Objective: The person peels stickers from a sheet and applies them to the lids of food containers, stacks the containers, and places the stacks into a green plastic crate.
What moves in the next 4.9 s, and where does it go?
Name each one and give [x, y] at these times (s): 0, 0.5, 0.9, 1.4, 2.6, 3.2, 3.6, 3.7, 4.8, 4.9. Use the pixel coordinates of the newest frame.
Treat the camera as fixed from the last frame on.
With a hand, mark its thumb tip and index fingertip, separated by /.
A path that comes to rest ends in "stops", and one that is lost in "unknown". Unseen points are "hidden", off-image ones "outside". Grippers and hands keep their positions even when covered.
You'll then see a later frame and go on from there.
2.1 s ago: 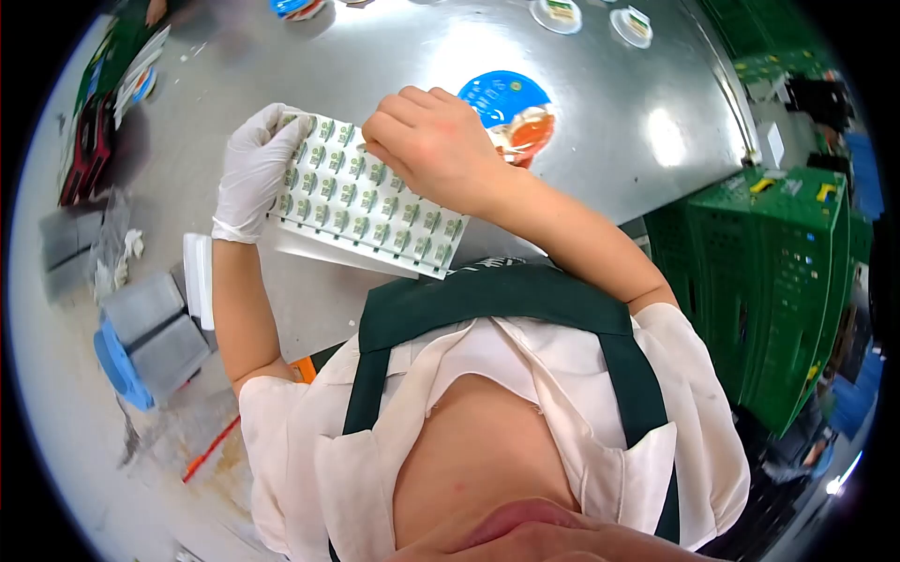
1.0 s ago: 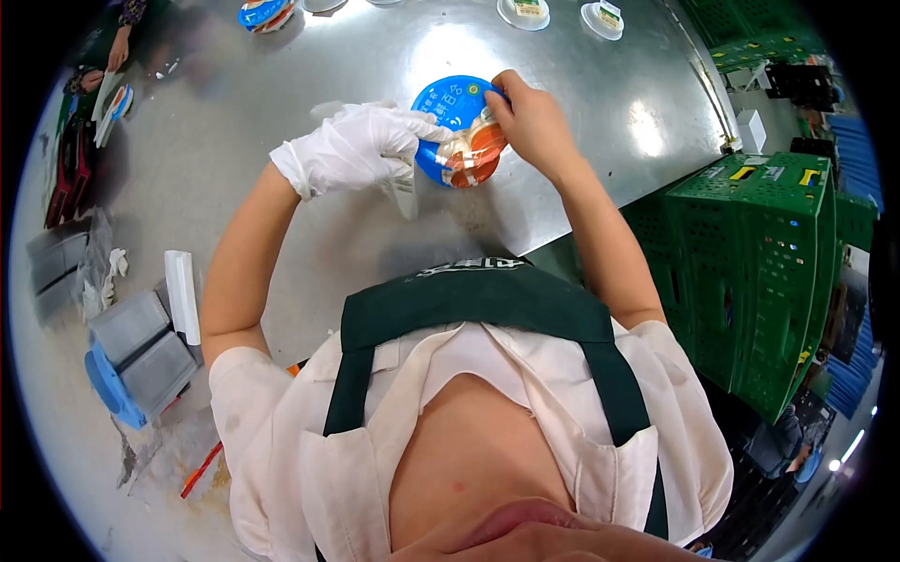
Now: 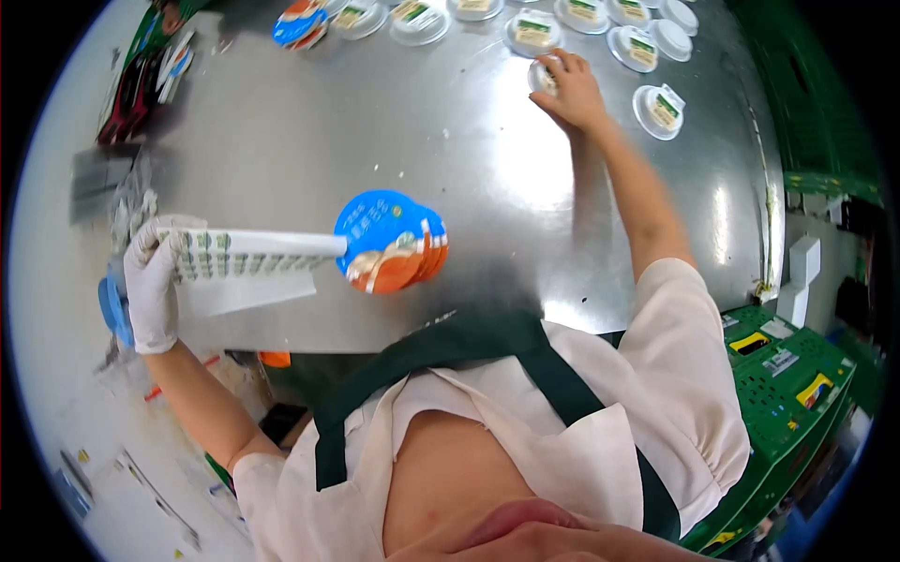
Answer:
white sheet of green stickers: [253, 267] [241, 324] [248, 340] [261, 328] [287, 330] [293, 315] [309, 307] [305, 309] [305, 338] [290, 339]
food container with blue and orange lid: [547, 77] [512, 130] [391, 186] [391, 221] [361, 234] stops
food container with blue and orange lid: [658, 111] [658, 111] [658, 111] [658, 111] [658, 111] [658, 111] [658, 111] [658, 111] [644, 106] [640, 118]
left hand: [179, 233]/[189, 227] [153, 305]/[161, 296] [178, 302]/[188, 296] [203, 281]/[212, 283] [256, 272]/[264, 281] [279, 279]/[275, 281] [306, 271]/[303, 271] [303, 272]/[302, 273] [221, 326]/[229, 325] [200, 332]/[211, 330]
right hand: [536, 93]/[540, 57] [575, 107]/[514, 95] [380, 164]/[408, 114] [343, 210]/[343, 173] [303, 317]/[299, 318] [394, 260]/[410, 261] [386, 244]/[428, 223] [380, 243]/[432, 219] [636, 105]/[654, 87] [632, 103]/[640, 93]

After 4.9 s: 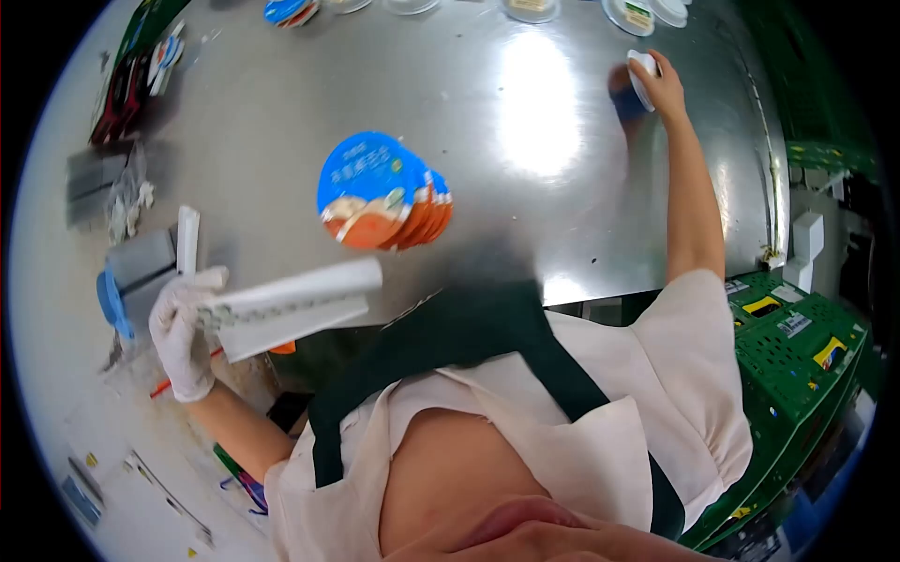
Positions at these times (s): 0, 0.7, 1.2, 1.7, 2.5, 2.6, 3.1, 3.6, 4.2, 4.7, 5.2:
white sheet of green stickers: [291, 305] [364, 372] [464, 355] [498, 322] [495, 316] [492, 318] [533, 275] [525, 286] [456, 364] [441, 368] [456, 342]
food container with blue and orange lid: [641, 80] [541, 210] [555, 232] [555, 232] [535, 200] [522, 190] [508, 204] stops
food container with blue and orange lid: [530, 6] hidden hidden hidden hidden hidden [520, 0] [542, 23] [531, 177] [513, 202] [507, 209]
left hand: [195, 301]/[208, 300] [314, 341]/[329, 331] [451, 300]/[452, 305] [488, 273]/[472, 285] [519, 272]/[513, 260] [509, 279]/[501, 272] [502, 268]/[503, 262] [485, 275]/[488, 268] [412, 338]/[423, 334] [400, 338]/[407, 334] [414, 300]/[420, 295]
right hand: [633, 64]/[640, 55] [548, 196]/[556, 177] [484, 322]/[487, 310] [588, 264]/[587, 261] [555, 210]/[567, 204] [548, 195]/[556, 187] outside outside [546, 161]/[543, 147] [524, 198]/[559, 171] [480, 292]/[485, 272]

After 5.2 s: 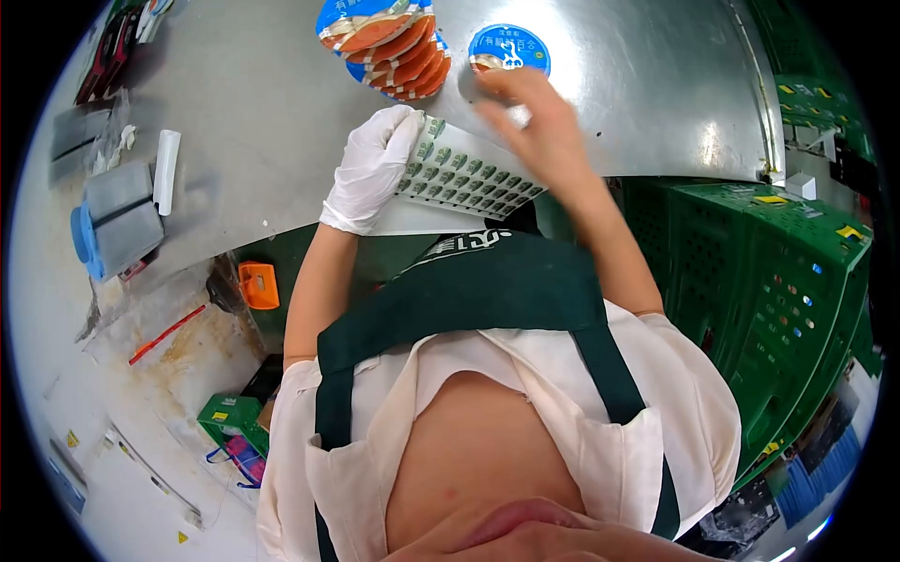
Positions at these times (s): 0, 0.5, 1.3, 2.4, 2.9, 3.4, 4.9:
white sheet of green stickers: [461, 178] [480, 181] [497, 164] [541, 120] [522, 164] [439, 225] [469, 174]
food container with blue and orange lid: hidden hidden hidden outside outside [526, 35] [508, 56]
left hand: [414, 121]/[419, 125] [465, 117]/[461, 122] [499, 98]/[494, 98] [501, 53]/[515, 55] [461, 113]/[486, 106] [368, 194]/[390, 189] [455, 129]/[447, 139]
right hand: [490, 102]/[494, 78] [500, 131]/[511, 123] [530, 62]/[548, 52] outside outside [535, 11]/[532, 4] [474, 125]/[484, 117]

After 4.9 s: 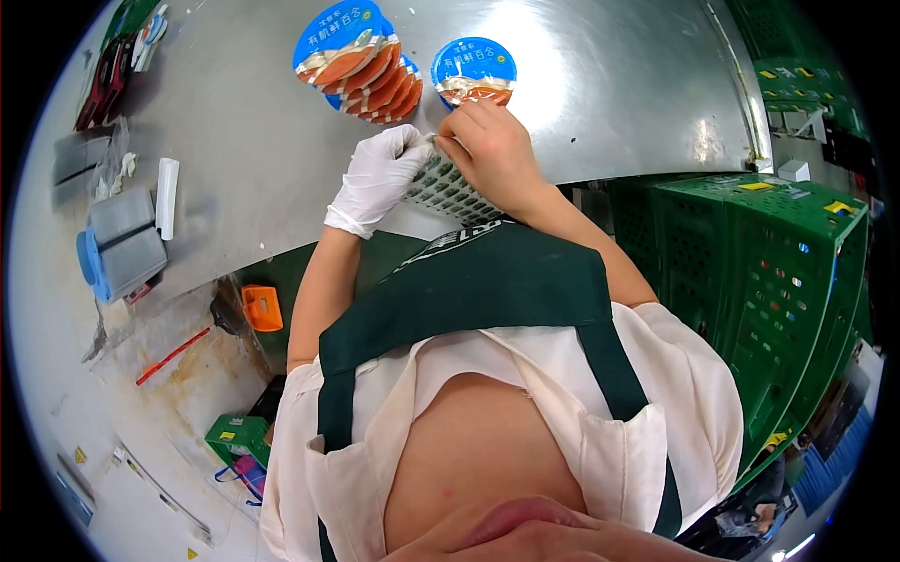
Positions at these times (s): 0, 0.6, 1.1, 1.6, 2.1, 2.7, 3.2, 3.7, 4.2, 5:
white sheet of green stickers: [447, 190] [399, 185] [310, 197] [281, 174] [293, 164] stops
food container with blue and orange lid: [478, 114] [478, 114] [478, 114] [485, 110] [460, 114] [474, 109] [489, 118] [842, 425] [753, 361] hidden
food container with blue and orange lid: [475, 96] [475, 96] [475, 96] [487, 101] [460, 105] [473, 98] [487, 105] [845, 428] [760, 360] hidden
food container with blue and orange lid: [474, 73] [474, 73] [469, 75] [475, 75] [457, 79] [471, 58] [486, 75] hidden [779, 357] hidden
left hand: [426, 148]/[420, 159] [365, 138]/[359, 159] [257, 152]/[263, 162] [249, 124]/[257, 127] [225, 63]/[241, 53] [449, 96]/[418, 50] [469, 78]/[494, 87] unknown
right hand: [441, 143]/[450, 135] [496, 77]/[508, 71] [490, 68]/[506, 67] [509, 60]/[515, 63] [474, 2]/[479, 9] [499, 44]/[505, 33] [501, 74]/[503, 76] unknown

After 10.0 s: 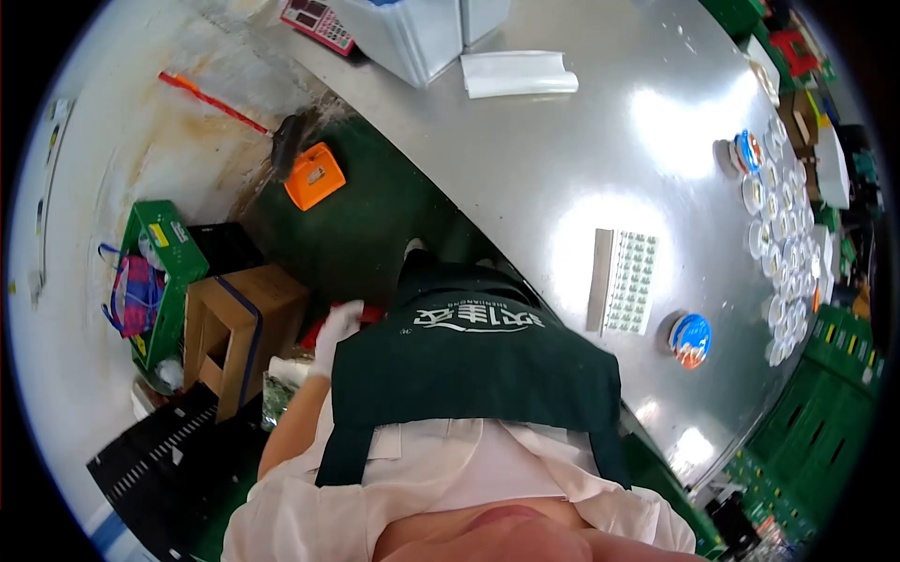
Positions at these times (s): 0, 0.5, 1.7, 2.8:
left hand: [361, 321]/[364, 311] [463, 283]/[464, 271] [487, 263]/[499, 252] [343, 228]/[358, 218]
right hand: [561, 369]/[561, 362] [493, 301]/[489, 287] [492, 279]/[497, 275] unknown

